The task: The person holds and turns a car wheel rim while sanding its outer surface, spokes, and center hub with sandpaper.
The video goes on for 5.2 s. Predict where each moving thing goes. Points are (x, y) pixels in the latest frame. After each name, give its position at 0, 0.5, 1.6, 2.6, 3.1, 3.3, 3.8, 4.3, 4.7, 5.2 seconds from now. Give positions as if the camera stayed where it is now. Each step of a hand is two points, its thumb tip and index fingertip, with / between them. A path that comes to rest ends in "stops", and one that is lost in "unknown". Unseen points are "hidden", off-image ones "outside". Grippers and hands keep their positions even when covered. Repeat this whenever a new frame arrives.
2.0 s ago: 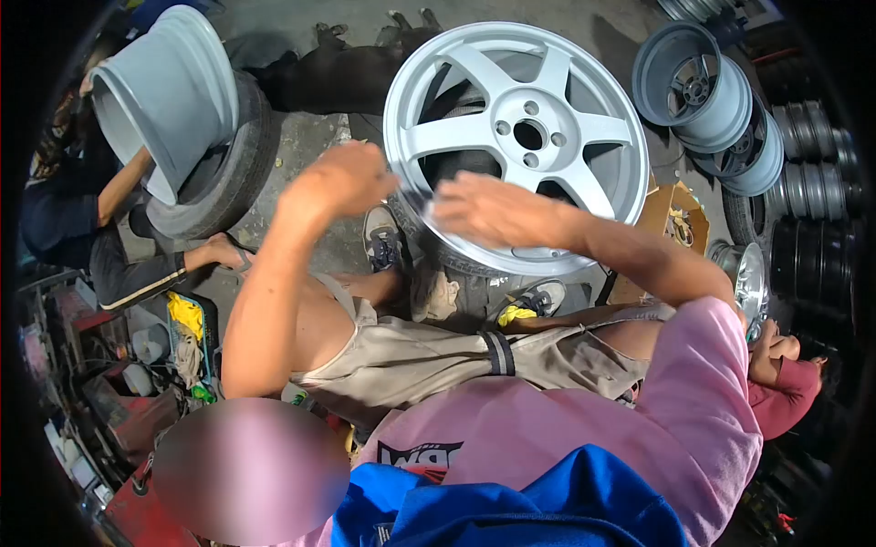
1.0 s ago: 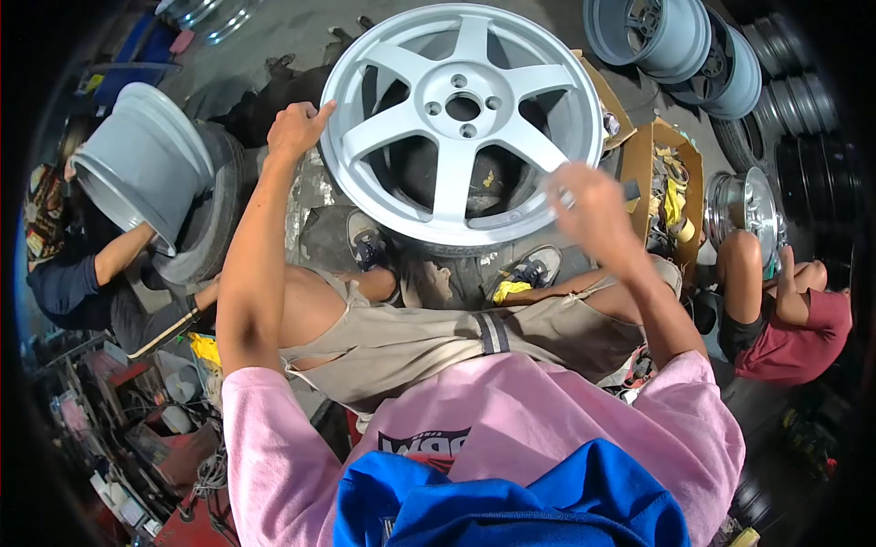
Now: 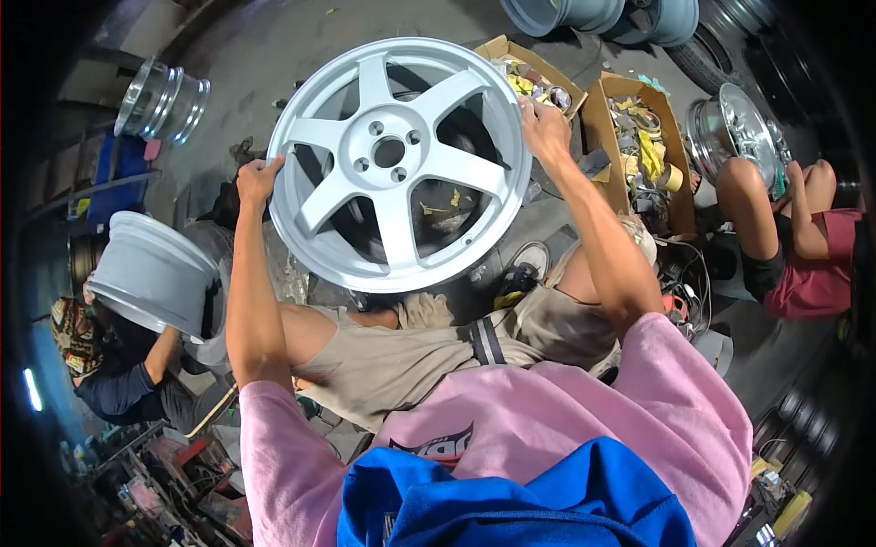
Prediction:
light grey six-spoke wheel rim: (397, 161) (374, 163) (384, 178) (385, 171) (382, 167) (392, 164) (379, 179) (385, 174) stops
small folded piece of sandpaper: (524, 104) hidden (421, 177) (410, 167) (436, 160) (447, 157) (420, 196) (476, 188) (448, 233) (426, 160)
left hand: (283, 156)/(269, 172) (256, 159)/(241, 168) (264, 187)/(278, 179) (385, 236)/(361, 190) (388, 241)/(370, 195) (366, 238)/(359, 216) (312, 237)/(293, 267) (338, 260)/(320, 273) (301, 112)/(297, 94) (303, 144)/(287, 114)
right hand: (521, 98)/(523, 110) (512, 133)/(513, 157) (422, 185)/(428, 178) (413, 167)/(403, 172) (427, 177)/(426, 177) (457, 169)/(450, 173) (430, 202)/(429, 206) (475, 185)/(474, 184) (449, 225)/(435, 234) (440, 174)/(431, 164)

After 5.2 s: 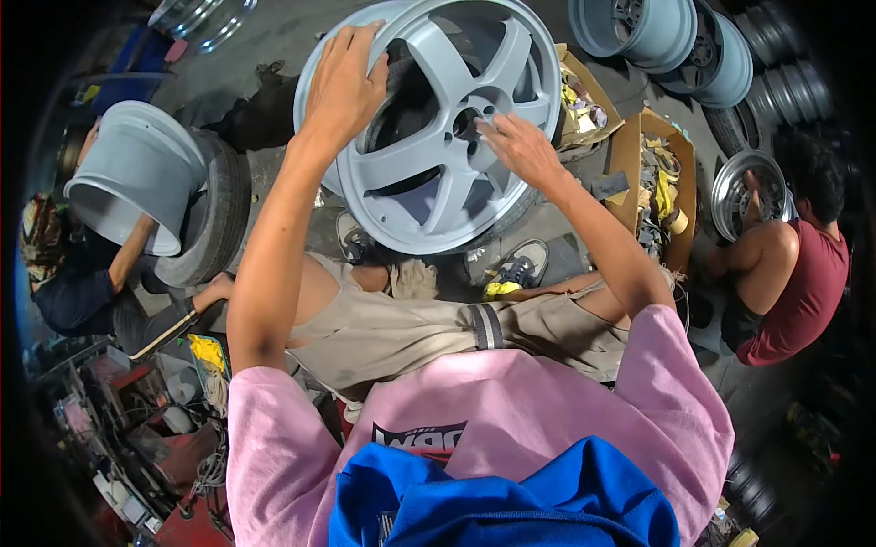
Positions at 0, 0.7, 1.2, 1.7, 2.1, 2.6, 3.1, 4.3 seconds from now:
small folded piece of sandpaper: (480, 123) (465, 124) (465, 132) (518, 141) (463, 138) stops
left hand: (383, 57)/(382, 21) (385, 54)/(379, 26) (380, 56)/(377, 29) (383, 47)/(368, 29) (360, 39)/(343, 30) (353, 48)/(332, 30) (356, 48)/(336, 28) (360, 40)/(344, 34)
right hand: (489, 141)/(484, 129) (474, 134)/(471, 131) (482, 132)/(488, 134) (525, 148)/(517, 140) (473, 148)/(470, 143) (483, 151)/(468, 137) (482, 150)/(475, 139) (471, 137)/(463, 144)

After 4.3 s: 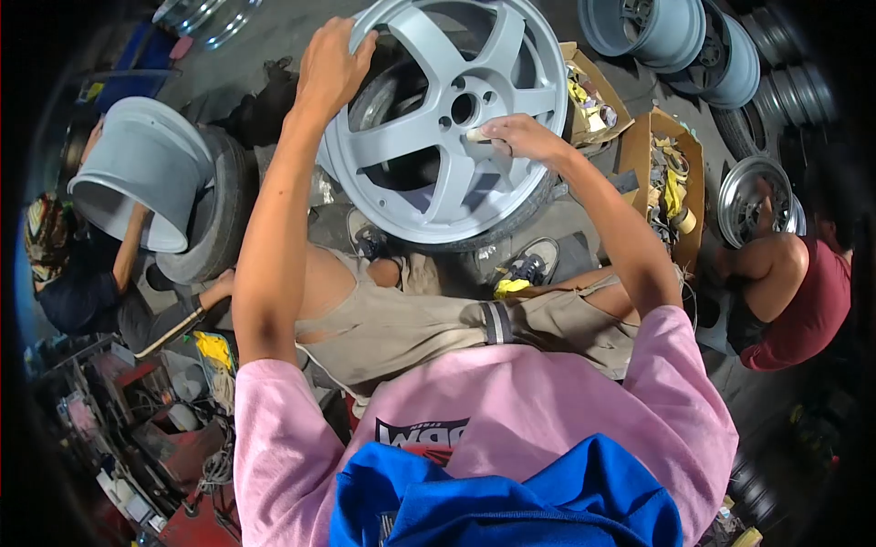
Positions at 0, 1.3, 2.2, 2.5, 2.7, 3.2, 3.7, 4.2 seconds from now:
light grey six-spoke wheel rim: (445, 115) (464, 106) stops
small folded piece of sandpaper: (476, 134) (453, 128) (452, 129) (465, 120) (454, 134) (468, 85) stops
right hand: (485, 134)/(477, 141) (466, 140)/(469, 145) (460, 142)/(461, 137) (475, 122)/(463, 131) (456, 139)/(457, 135) (482, 94)/(481, 93) (471, 85)/(464, 90) (480, 101)/(487, 102)

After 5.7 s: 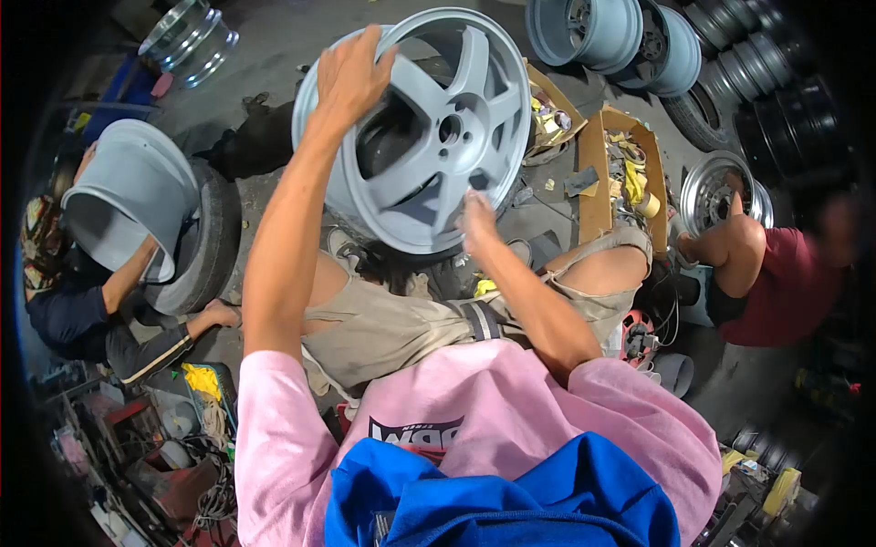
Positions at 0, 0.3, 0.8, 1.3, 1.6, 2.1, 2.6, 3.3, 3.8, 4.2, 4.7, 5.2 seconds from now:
small folded piece of sandpaper: (471, 196) (461, 199) (468, 115) (472, 115) (469, 127) (466, 149) (469, 150) (468, 147) (442, 155) (446, 156) (443, 160) (442, 124)
left hand: (394, 46)/(373, 43) (415, 28)/(397, 25) (358, 38)/(357, 48) (416, 99)/(419, 101) (454, 204)/(446, 180) (445, 190)/(445, 172) (461, 188)/(455, 168) (410, 178)/(396, 136) (418, 183)/(404, 138) (421, 183)/(410, 140) (433, 181)/(426, 147) (415, 181)/(398, 139)
right hand: (467, 191)/(458, 189) (460, 198)/(452, 198) (483, 128)/(470, 116) (485, 125)/(476, 114) (476, 127)/(472, 135) (476, 161)/(471, 157) (474, 157)/(469, 156) (477, 155)/(474, 147) (452, 163)/(450, 161) (457, 150)/(448, 164) (445, 161)/(439, 161) (451, 135)/(450, 135)

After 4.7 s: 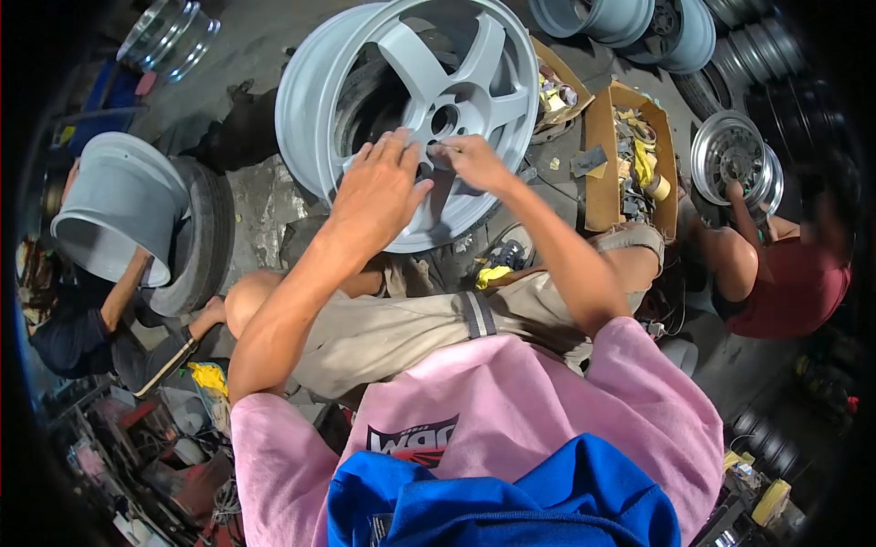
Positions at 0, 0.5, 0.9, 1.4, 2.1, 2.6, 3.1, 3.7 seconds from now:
light grey six-spoke wheel rim: (413, 120) (413, 120) (415, 119) (415, 119) (423, 120) (414, 120) (399, 100) (413, 123)
small folded piece of sandpaper: (437, 150) (434, 111) (439, 109) (437, 108) (514, 159) (490, 176) (473, 165) (463, 212)
left hand: (423, 185)/(414, 145) (403, 184)/(382, 137) (414, 186)/(396, 138) (413, 186)/(396, 134) (344, 94)/(320, 92) (340, 56)/(308, 75) (295, 49)/(270, 64) (326, 58)/(296, 67)
right hand: (439, 152)/(432, 151) (444, 124)/(443, 123) (436, 110)/(427, 117) (438, 120)/(439, 117) (512, 154)/(511, 154) (480, 180)/(481, 172) (465, 172)/(464, 163) (479, 221)/(470, 208)

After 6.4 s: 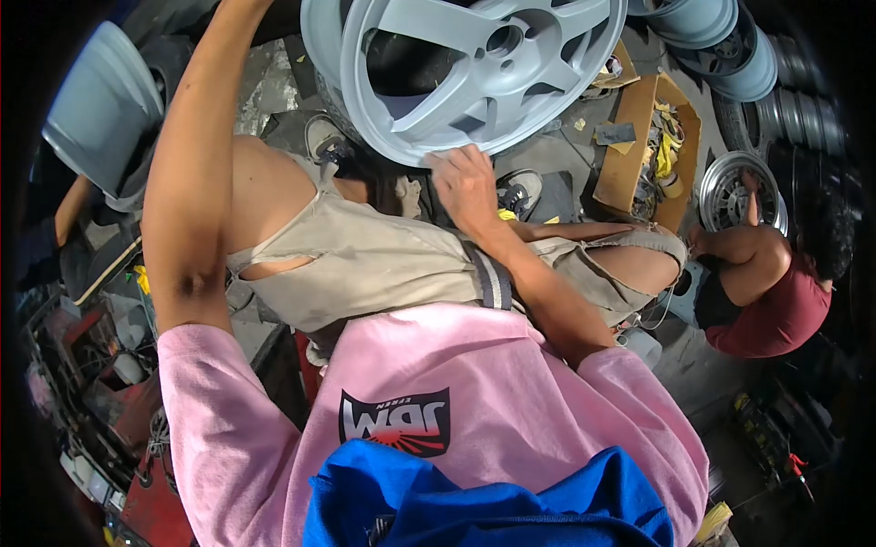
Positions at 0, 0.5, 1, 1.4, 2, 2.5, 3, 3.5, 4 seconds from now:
small folded piece of sandpaper: hidden (412, 155) (404, 148) (395, 139) (444, 172) (398, 143) (413, 153) (395, 138) (390, 132)

